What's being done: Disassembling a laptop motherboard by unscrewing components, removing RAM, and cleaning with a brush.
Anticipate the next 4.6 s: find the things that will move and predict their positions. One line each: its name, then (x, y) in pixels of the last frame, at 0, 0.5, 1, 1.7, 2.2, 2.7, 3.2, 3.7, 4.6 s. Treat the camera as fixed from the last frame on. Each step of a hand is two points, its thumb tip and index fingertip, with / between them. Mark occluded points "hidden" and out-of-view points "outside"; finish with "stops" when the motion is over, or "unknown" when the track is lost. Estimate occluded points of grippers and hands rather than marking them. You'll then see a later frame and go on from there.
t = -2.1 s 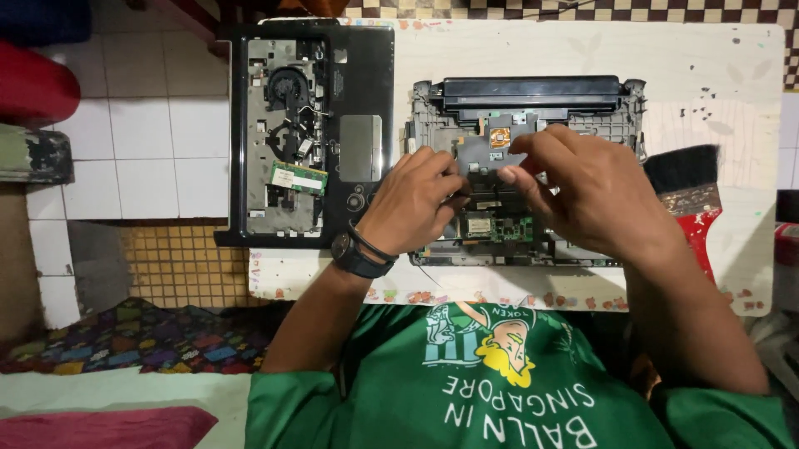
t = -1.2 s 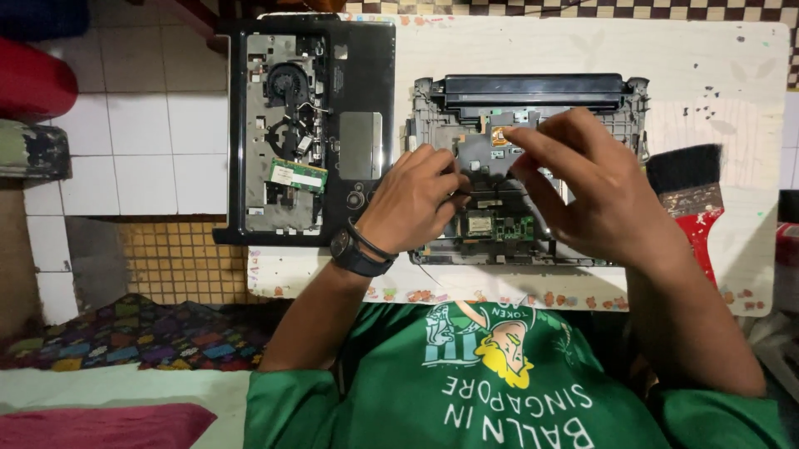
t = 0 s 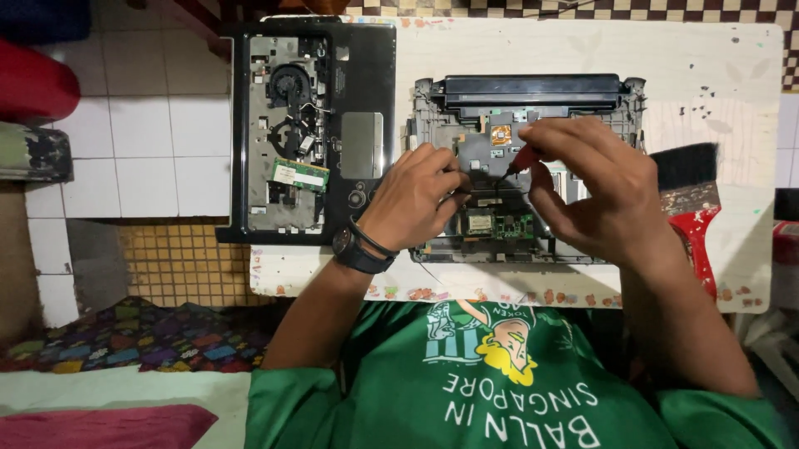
red-handled screwdriver: (523, 160) (528, 160) (532, 162) (532, 168) (533, 173) (539, 172) (534, 166) stops
right hand: (536, 173)/(524, 135) (542, 169)/(528, 138) (545, 171)/(528, 140) (538, 161)/(523, 132) (539, 160)/(515, 119) (526, 168)/(532, 116) (525, 175)/(532, 143) (524, 174)/(527, 131) (518, 174)/(525, 140)

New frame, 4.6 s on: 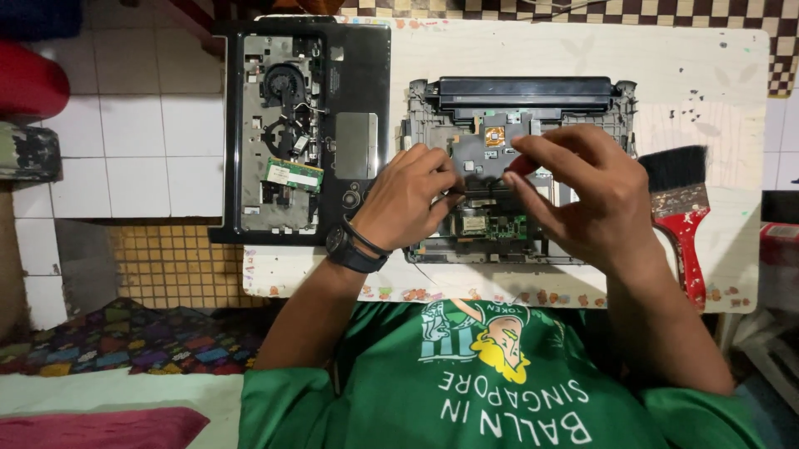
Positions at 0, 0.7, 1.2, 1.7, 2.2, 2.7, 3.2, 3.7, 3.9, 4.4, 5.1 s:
red-handled screwdriver: (522, 165) (652, 154) (770, 153) (753, 151) (722, 176) (721, 182) (722, 180) (725, 181) (730, 183) (674, 216) (531, 205)
right hand: (512, 174)/(518, 140) (657, 148)/(684, 144) outside (778, 143)/(792, 158) (723, 192)/(732, 142) (705, 195)/(697, 130) (705, 190)/(696, 124) (710, 197)/(700, 125) (715, 195)/(711, 127) (664, 218)/(655, 193) (502, 214)/(515, 206)

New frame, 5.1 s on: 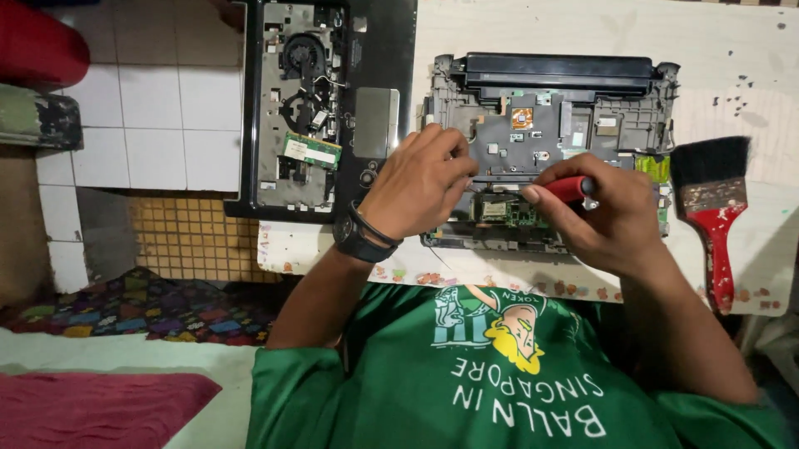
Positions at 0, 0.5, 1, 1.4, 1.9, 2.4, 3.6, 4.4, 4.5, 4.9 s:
red-handled screwdriver: (559, 190) (535, 181) (535, 182) (533, 187) (509, 192) (511, 188) (502, 181) (508, 177) (510, 174) (510, 170)
left hand: (470, 180)/(470, 171) (459, 177)/(472, 177) (465, 183)/(480, 170) (468, 186)/(481, 169) (474, 187)/(478, 175) (473, 190)/(482, 172) (477, 189)/(480, 173) (487, 196)/(479, 168) (489, 196)/(483, 171) (492, 203)/(502, 169)
right hand: (527, 198)/(541, 191) (510, 176)/(517, 169) (507, 187)/(523, 175) (504, 192)/(520, 181) (486, 199)/(513, 182) (491, 191)/(514, 174) (496, 199)/(503, 175) (511, 197)/(491, 160) (508, 193)/(494, 157) (511, 189)/(509, 156)

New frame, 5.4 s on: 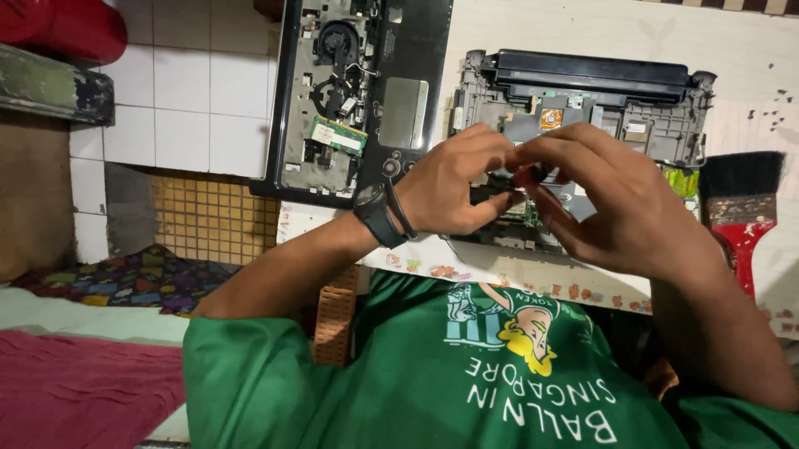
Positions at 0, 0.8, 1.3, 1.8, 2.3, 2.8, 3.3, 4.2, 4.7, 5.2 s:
red-handled screwdriver: (526, 176) (523, 184) (519, 183) (525, 180) (528, 183) (530, 178) (536, 179) stops
right hand: (531, 187)/(521, 157) (521, 198)/(516, 165) (526, 197)/(521, 168) (537, 199)/(521, 158) (517, 207)/(531, 144) (523, 187)/(529, 159) (538, 186)/(530, 158) (545, 201)/(539, 159) stops

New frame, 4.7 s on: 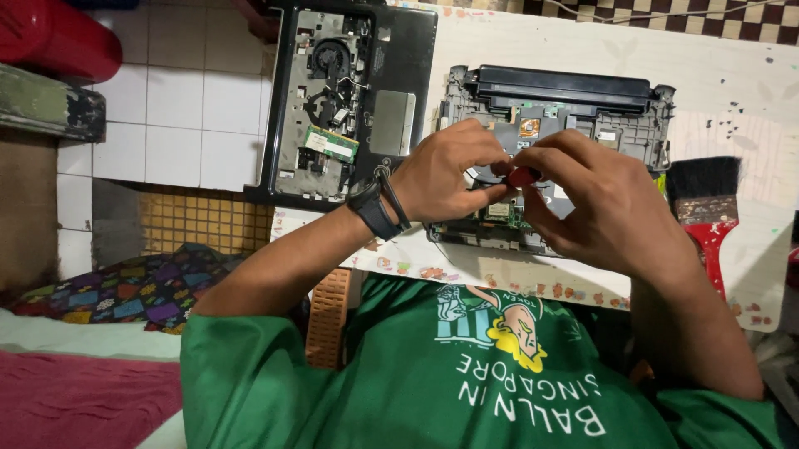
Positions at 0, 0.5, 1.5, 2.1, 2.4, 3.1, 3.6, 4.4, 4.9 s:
red-handled screwdriver: (518, 177) (522, 177) outside outside outside outside (762, 179) (626, 181) (594, 185)
left hand: (515, 192)/(511, 171) (515, 190)/(512, 169) (687, 158)/(689, 129) (694, 132)/(690, 141) (686, 117)/(698, 133) (704, 117)/(711, 104) (562, 136)/(561, 118) (482, 185)/(481, 172) (465, 186)/(467, 162)
right hand: (525, 197)/(518, 157) (530, 195)/(521, 157) outside outside outside outside outside/(772, 188) (649, 177)/(662, 167) (616, 180)/(627, 167)

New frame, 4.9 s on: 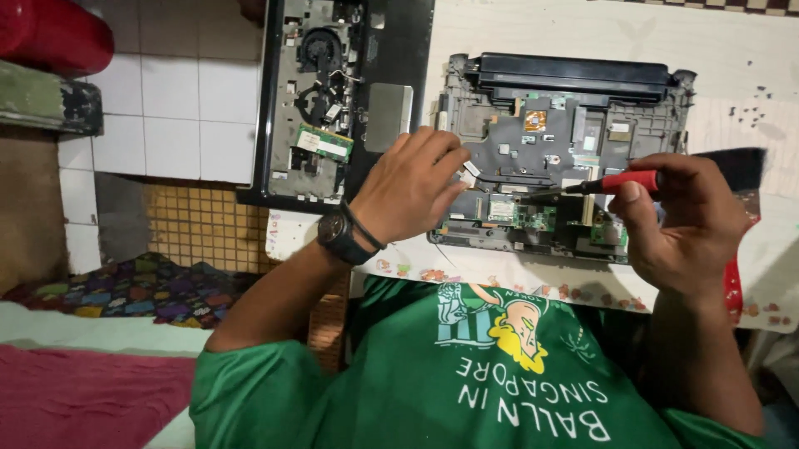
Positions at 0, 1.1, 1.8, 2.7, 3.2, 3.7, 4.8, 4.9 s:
red-handled screwdriver: (602, 186) (508, 143) (472, 156) (461, 154) (467, 146) (459, 149) hidden hidden
left hand: (465, 185)/(467, 160) (450, 192)/(442, 168) (461, 175)/(462, 149) (468, 191)/(458, 169) (491, 229)/(446, 158) (485, 231)/(443, 164) stops
right hand: (626, 182)/(639, 167) (510, 150)/(513, 131) (471, 165)/(474, 139) (440, 160)/(461, 143) (439, 152)/(467, 141) (441, 154)/(462, 151) (455, 158)/(439, 145) (463, 156)/(441, 136)

